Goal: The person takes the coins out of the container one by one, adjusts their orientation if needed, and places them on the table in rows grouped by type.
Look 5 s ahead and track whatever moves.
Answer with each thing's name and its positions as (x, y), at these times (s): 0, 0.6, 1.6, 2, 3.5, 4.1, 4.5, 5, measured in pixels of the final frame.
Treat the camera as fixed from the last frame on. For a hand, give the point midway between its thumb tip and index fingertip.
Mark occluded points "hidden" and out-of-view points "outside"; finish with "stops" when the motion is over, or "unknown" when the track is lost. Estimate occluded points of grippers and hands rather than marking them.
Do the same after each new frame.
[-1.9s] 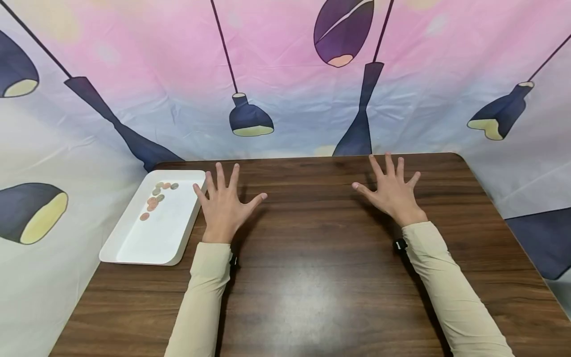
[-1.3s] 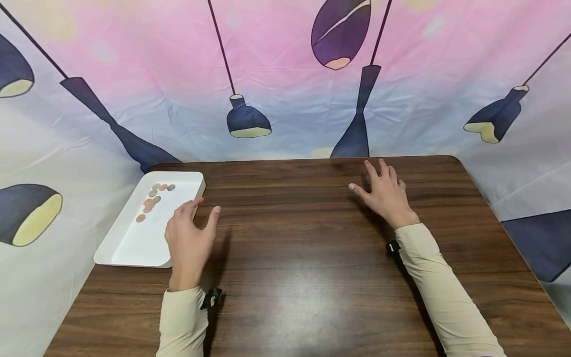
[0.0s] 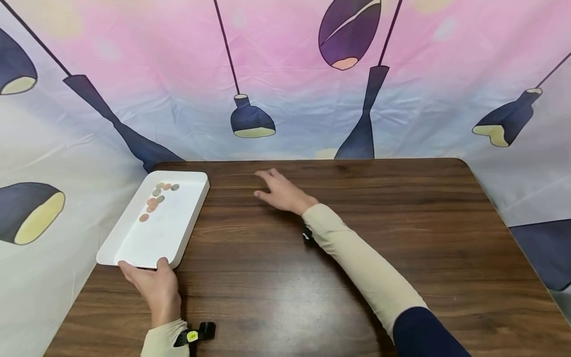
white plastic tray: (154, 219) (167, 226) (181, 227) (188, 226) (235, 211) (254, 205) (268, 203) (283, 200)
silver coin: (175, 187) (188, 191) (207, 191) (217, 192) (269, 191) (290, 192) (303, 194) (319, 194)
silver coin: (161, 198) (173, 203) (190, 201) (199, 200) (251, 190) (273, 189) (286, 189) (303, 187)
copper coin: (153, 205) (166, 210) (183, 206) (192, 204) (243, 192) (265, 189) (278, 188) (295, 186)
left hand: (127, 263) (137, 273) (142, 274) (146, 271) (184, 243) (212, 231) (221, 225) (235, 217)
right hand: (247, 182) (216, 177) (224, 185) (234, 188) (279, 194) (292, 206) (303, 212) (319, 212)

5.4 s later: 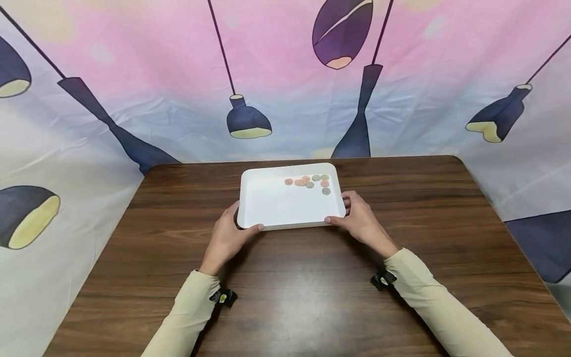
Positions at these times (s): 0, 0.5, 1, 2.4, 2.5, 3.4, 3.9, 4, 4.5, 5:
white plastic tray: (291, 196) (307, 190) (314, 189) stops
silver coin: (326, 191) (342, 187) (347, 184) (336, 189) (335, 189) (326, 190) (313, 190) stops
silver coin: (310, 184) (325, 181) (331, 178) stops
copper coin: (302, 183) (318, 179) (323, 176) stops
left hand: (245, 213) (262, 205) (257, 198) stops
right hand: (327, 208) (343, 203) (351, 200) (327, 192) (326, 193) (322, 188) (304, 188) (304, 189) (310, 195) (308, 191)

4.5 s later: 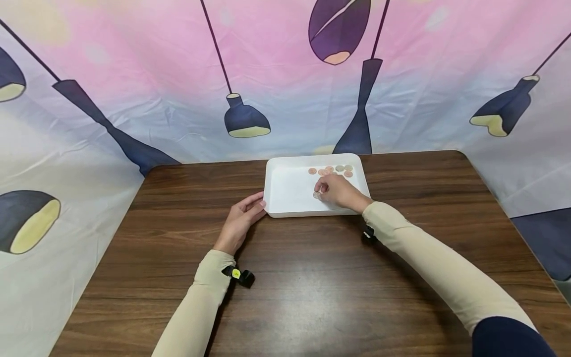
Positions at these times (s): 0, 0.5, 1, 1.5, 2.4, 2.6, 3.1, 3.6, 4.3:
silver coin: (317, 194) (316, 191) (319, 192) (317, 191) (329, 185) (342, 185) (381, 195) (391, 215) (392, 222)
right hand: (310, 195) (308, 190) (309, 190) (311, 191) (324, 186) (337, 185) (375, 196) (385, 214) (387, 217)

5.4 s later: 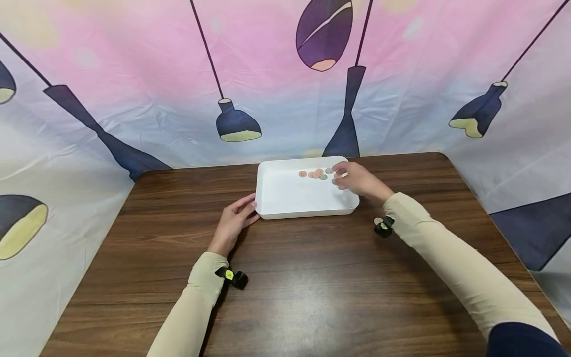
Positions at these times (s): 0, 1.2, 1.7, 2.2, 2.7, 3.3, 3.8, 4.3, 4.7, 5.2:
silver coin: (323, 177) (308, 198) (306, 198) (306, 193) (307, 192) (310, 193) (310, 191) (333, 187) (353, 199) (351, 221)
right hand: (325, 176) (304, 198) (297, 193) (297, 192) (297, 189) (304, 190) (306, 189) (328, 189) (347, 202) (346, 222)

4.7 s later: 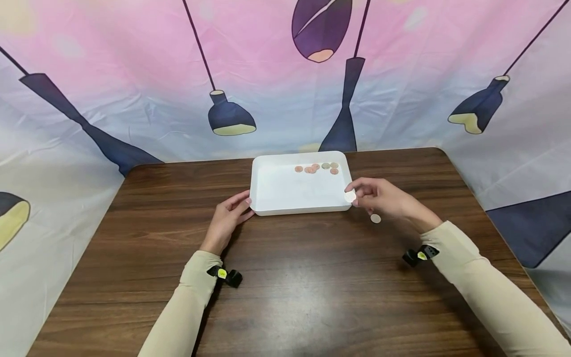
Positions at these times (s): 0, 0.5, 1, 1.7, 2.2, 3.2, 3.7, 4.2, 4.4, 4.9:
silver coin: (350, 196) (348, 218) stops
copper coin: (311, 171) (311, 170) (310, 168) (309, 166) (309, 167) (309, 167) (309, 167) (308, 172) (303, 180) (302, 185)
right hand: (344, 199) (343, 219) (341, 216) (343, 218) (344, 216) (323, 169) (306, 168) (301, 173) (298, 183) (295, 183)

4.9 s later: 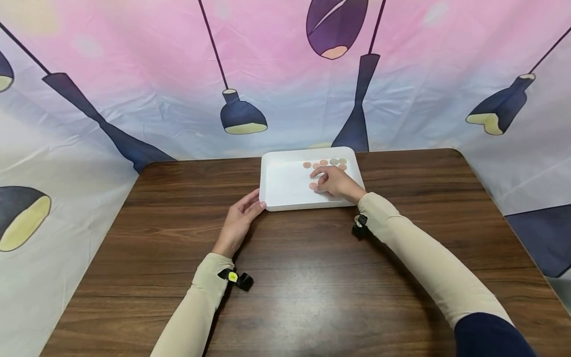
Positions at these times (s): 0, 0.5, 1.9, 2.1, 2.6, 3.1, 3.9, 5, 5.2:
copper coin: (313, 185) (313, 184) (320, 180) (326, 181) (352, 186) (376, 204) (397, 234) (398, 243) (397, 243)
right hand: (305, 183) (304, 183) (315, 180) (320, 181) (346, 187) (369, 207) (390, 236) (392, 245) (391, 244)

